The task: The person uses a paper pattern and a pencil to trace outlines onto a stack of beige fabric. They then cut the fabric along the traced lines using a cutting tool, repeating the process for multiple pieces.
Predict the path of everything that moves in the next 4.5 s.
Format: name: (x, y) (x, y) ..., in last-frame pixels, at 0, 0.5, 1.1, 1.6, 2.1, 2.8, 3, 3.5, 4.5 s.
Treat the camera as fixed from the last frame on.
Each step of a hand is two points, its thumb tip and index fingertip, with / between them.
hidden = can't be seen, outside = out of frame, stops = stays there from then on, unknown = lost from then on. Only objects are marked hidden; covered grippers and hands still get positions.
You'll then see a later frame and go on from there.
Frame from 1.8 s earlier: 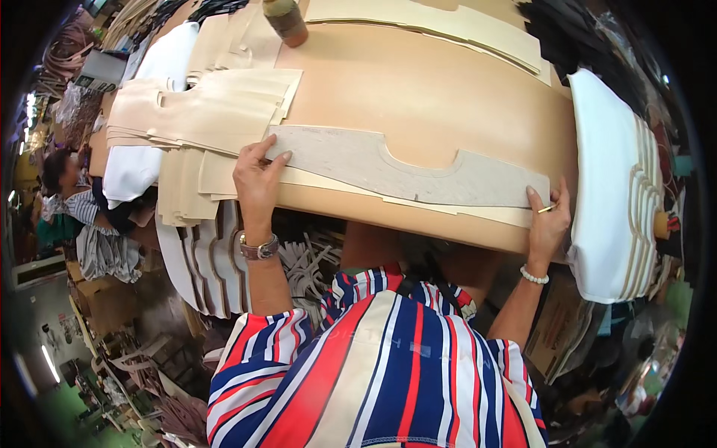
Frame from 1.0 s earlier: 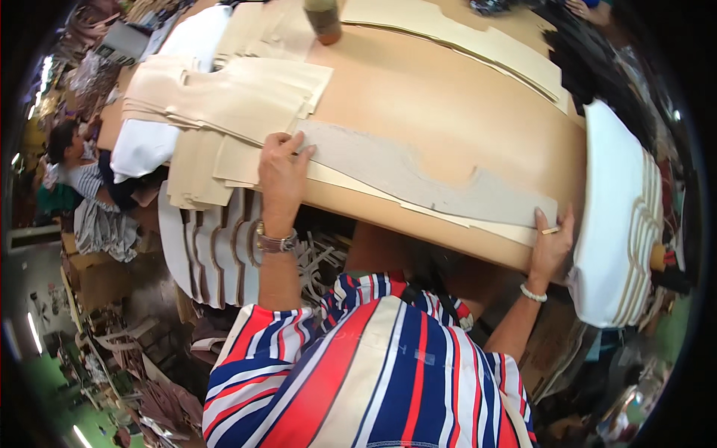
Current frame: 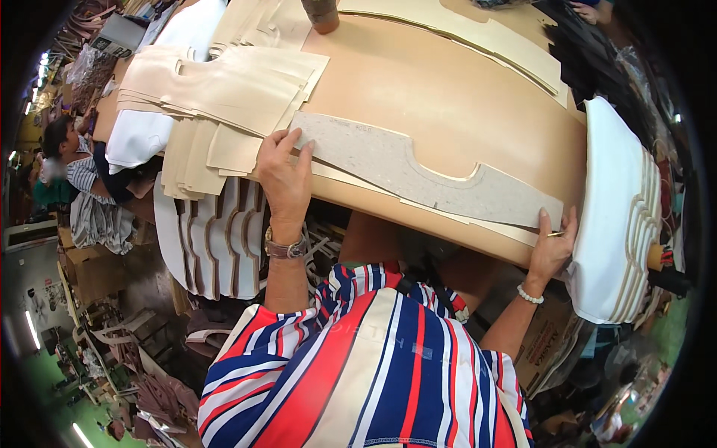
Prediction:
thin yellow pencil: (555, 234) (553, 231) (553, 229) (548, 230) (546, 232) (538, 241) stops
left hand: (310, 144)/(299, 132) (309, 143)/(299, 132) (307, 142)/(296, 130) (301, 142)/(293, 129) (298, 142)/(293, 129) (295, 142)/(289, 130) (299, 143)/(289, 130) (300, 143)/(287, 129) (308, 143)/(294, 131)
right hand: (544, 210)/(573, 207) (543, 207)/(570, 206) (541, 206)/(568, 204) (538, 208)/(567, 206) (536, 209)/(563, 206) (535, 219)/(554, 214) stops

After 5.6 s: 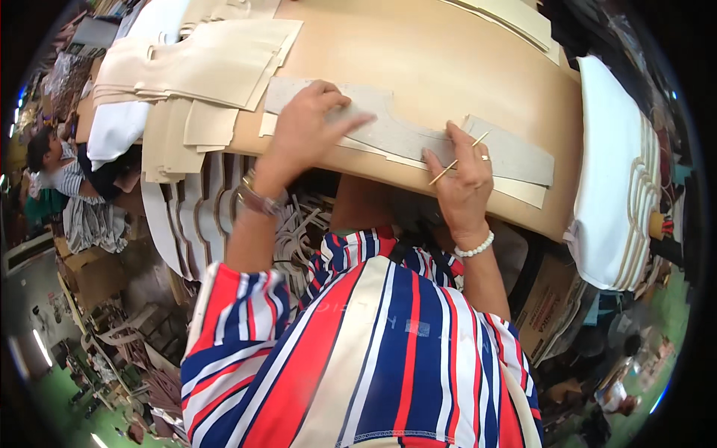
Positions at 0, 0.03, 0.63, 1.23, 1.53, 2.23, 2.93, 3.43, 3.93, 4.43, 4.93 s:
grey paper pattern: (412, 139) (410, 138) (424, 142) (410, 142) (409, 143) (418, 145) (416, 139) (422, 134) (430, 142) (445, 152) (445, 155)
thin yellow pencil: (457, 159) (458, 157) (318, 89) (296, 96) (296, 95) (306, 98) (459, 149) (455, 148) (536, 163) (560, 203) (561, 200)
left hand: (364, 120)/(346, 101) (354, 114)/(342, 102) (340, 50)/(343, 101) (340, 41)/(355, 94) (341, 41)/(352, 98) (341, 44)/(353, 94) (350, 110)/(358, 107) (485, 128)/(496, 123) (494, 145)/(517, 149) (519, 165)/(538, 172) (519, 169)/(538, 174)
right hand: (427, 155)/(449, 124) (427, 154)/(447, 122) (290, 104)/(286, 99) (277, 108)/(274, 103) (277, 108)/(275, 103) (287, 109)/(295, 105) (434, 149)/(441, 149) (437, 148)/(443, 150) (522, 161)/(522, 167) (554, 190)/(552, 190) (554, 186)/(551, 187)

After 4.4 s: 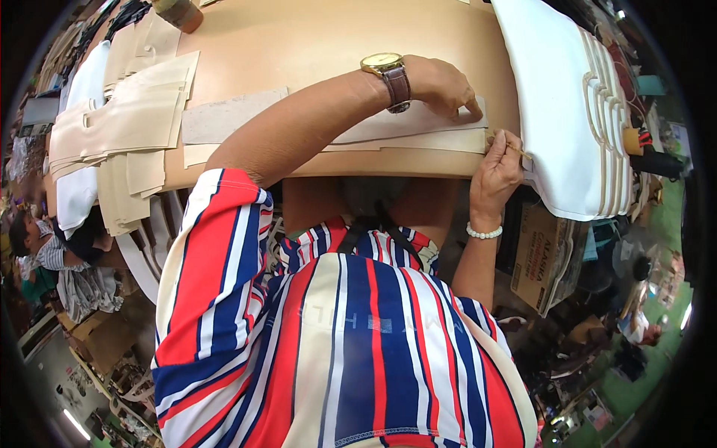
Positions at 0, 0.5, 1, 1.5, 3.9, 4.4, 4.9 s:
grey paper pattern: (364, 128) (366, 130) (359, 130) (328, 128) (101, 134) stops
thin yellow pencil: (510, 146) (510, 142) (494, 131) (475, 119) hidden hidden hidden
left hand: (454, 119)/(479, 120) (455, 123)/(480, 122) (452, 118)/(481, 122) (317, 83)/(327, 48) (328, 9)/outside outside outside
right hand: (499, 133)/(497, 133) (497, 129)/(496, 131) (405, 127)/(414, 131) (453, 106)/(464, 91) unknown

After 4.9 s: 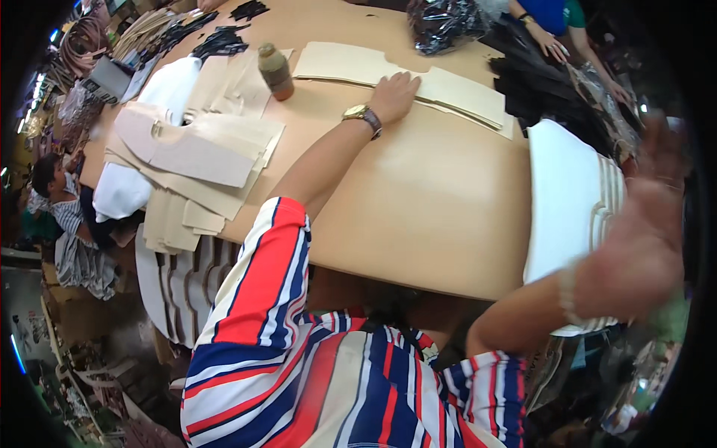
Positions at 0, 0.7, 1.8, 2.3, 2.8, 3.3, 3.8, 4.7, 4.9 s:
grey paper pattern: (174, 149) (174, 149) (174, 149) (169, 155) (303, 235) (368, 244) (377, 243) (395, 233) (396, 234)
thin yellow pencil: hidden (452, 275) (461, 263) (453, 265) (455, 283) (497, 266) (498, 265) (515, 254) (514, 256)
beige notched fabric piece: (398, 76) (404, 78) (393, 236) (390, 231) (392, 253) stops
left hand: (409, 93)/(414, 83) (396, 87)/(402, 82) (384, 255)/(393, 230) (232, 177)/(230, 149) (405, 266)/(406, 237) (276, 198)/(248, 179) (269, 191)/(250, 176) (278, 188)/(271, 173) (278, 188)/(272, 174)
right hand: (666, 198)/(660, 130) (447, 261)/(455, 248) (443, 254)/(460, 235) (437, 250)/(454, 232) (434, 257)/(444, 233) (487, 244)/(511, 230) (489, 243)/(513, 232) (500, 231)/(524, 225) (499, 233)/(525, 226)

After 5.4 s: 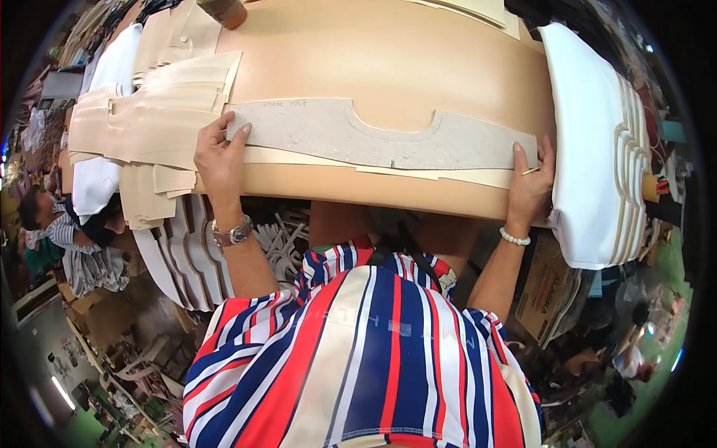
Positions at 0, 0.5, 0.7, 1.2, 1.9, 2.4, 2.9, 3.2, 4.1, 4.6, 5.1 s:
grey paper pattern: (392, 150) (389, 151) (387, 150) (388, 152) (396, 149) (396, 150) (384, 159) (405, 156) (353, 158) (358, 158) (385, 162)
thin yellow pencil: (530, 171) (532, 174) (532, 175) (532, 174) (529, 171) (527, 168) (501, 169) (336, 135) (240, 110) (240, 110) (316, 119)
left hand: (246, 127)/(232, 115) (247, 129)/(234, 118) (248, 130)/(235, 120) (249, 128)/(237, 119) (274, 130)/(234, 119) (276, 129)/(255, 116) (305, 139)/(278, 112) (259, 78)/(272, 105) (260, 62)/(274, 101) (261, 60)/(276, 98) (284, 108)/(284, 102)
right hand: (517, 146)/(543, 139) (519, 147)/(545, 140) (520, 147)/(546, 140) (520, 148)/(546, 140) (514, 144)/(543, 138) (515, 144)/(540, 135) (477, 143)/(493, 128) (310, 130)/(305, 127) (230, 125)/(234, 120) (235, 125)/(237, 117) (299, 135)/(311, 131)

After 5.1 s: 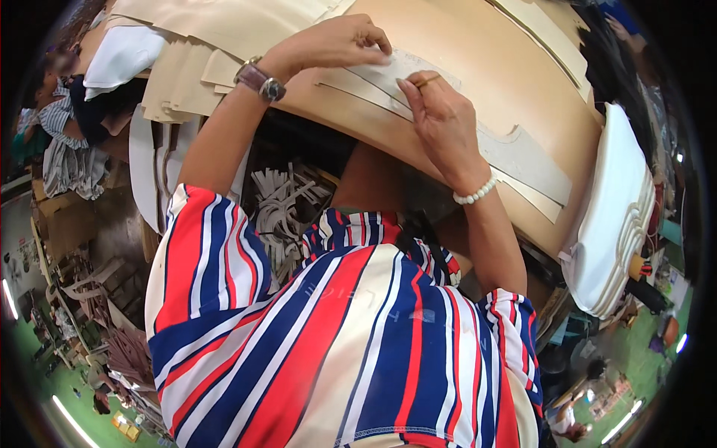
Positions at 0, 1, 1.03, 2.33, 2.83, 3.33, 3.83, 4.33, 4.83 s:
grey paper pattern: (488, 148) (458, 133) (459, 133) (486, 163) (485, 161) (470, 148) (458, 139) (468, 136) (465, 135)
thin yellow pencil: (425, 82) (524, 158) (532, 163) (575, 225) (576, 218) (559, 215) (536, 212) (556, 179) (560, 158)
left hand: (390, 57)/(382, 53) (489, 144)/(501, 144) (488, 144)/(500, 145) (542, 184)/(554, 189) (542, 184)/(556, 188) (533, 171)/(555, 186) (537, 169)/(557, 168) (384, 82)/(404, 27) (376, 49)/(359, 29)
right hand: (402, 87)/(412, 90) (504, 153)/(505, 156) (512, 157)/(512, 161) (572, 212)/(563, 210) (571, 207)/(566, 206) (524, 170)/(524, 170) (534, 174)/(528, 168) (528, 167)/(557, 154) (523, 164)/(548, 137)

